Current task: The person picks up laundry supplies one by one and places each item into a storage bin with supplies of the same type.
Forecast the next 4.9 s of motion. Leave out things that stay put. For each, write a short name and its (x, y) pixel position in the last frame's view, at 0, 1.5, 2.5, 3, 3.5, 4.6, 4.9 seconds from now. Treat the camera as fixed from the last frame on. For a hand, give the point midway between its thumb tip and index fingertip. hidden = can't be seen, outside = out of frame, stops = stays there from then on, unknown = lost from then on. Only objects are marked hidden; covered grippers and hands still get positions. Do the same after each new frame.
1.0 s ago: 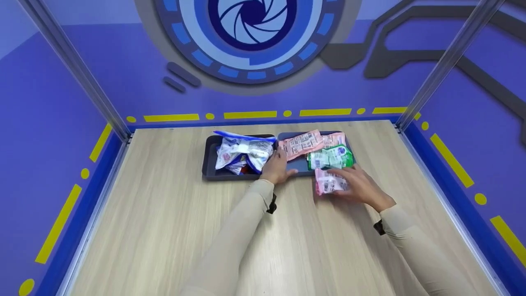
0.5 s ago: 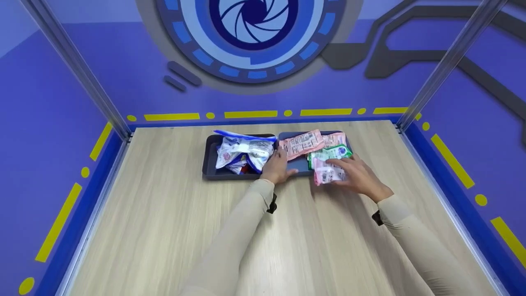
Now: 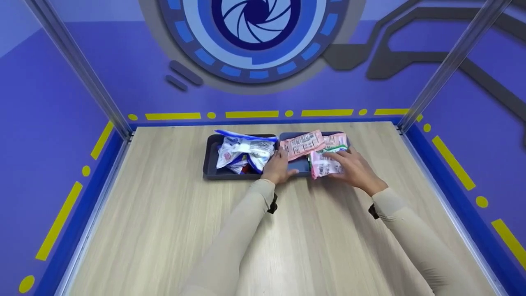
small pink detergent packet: (325, 164) (314, 156) (303, 156) (300, 156) (298, 159) stops
right hand: (328, 168) (317, 155) (310, 156) (306, 157) (303, 160) stops

